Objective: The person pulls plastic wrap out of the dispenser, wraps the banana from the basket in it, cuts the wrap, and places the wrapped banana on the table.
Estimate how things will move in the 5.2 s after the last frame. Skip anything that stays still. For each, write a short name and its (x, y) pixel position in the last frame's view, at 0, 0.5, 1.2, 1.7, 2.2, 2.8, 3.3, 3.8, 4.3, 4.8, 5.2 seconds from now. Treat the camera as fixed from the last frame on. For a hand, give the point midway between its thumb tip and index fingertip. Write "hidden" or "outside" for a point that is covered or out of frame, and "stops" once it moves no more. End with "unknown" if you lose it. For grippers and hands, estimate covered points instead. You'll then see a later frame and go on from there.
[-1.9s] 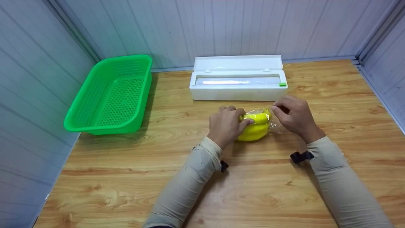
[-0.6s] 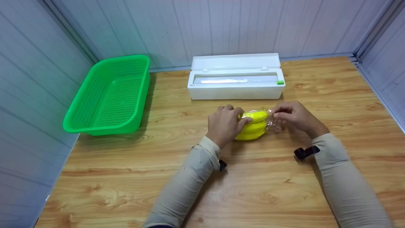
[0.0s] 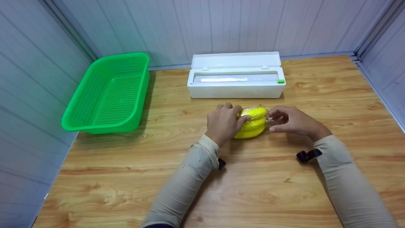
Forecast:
right hand: (267, 121) (267, 116) (265, 111) (265, 109) (264, 110) (261, 107) stops

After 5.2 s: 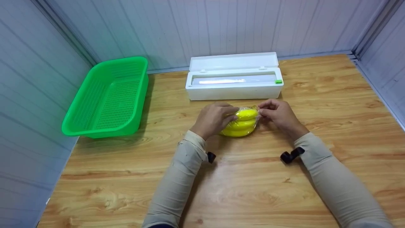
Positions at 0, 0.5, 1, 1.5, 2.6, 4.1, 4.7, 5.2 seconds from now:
left hand: (237, 112) (237, 112) (237, 113) (234, 108) (210, 111) (215, 115) (212, 113) (216, 110)

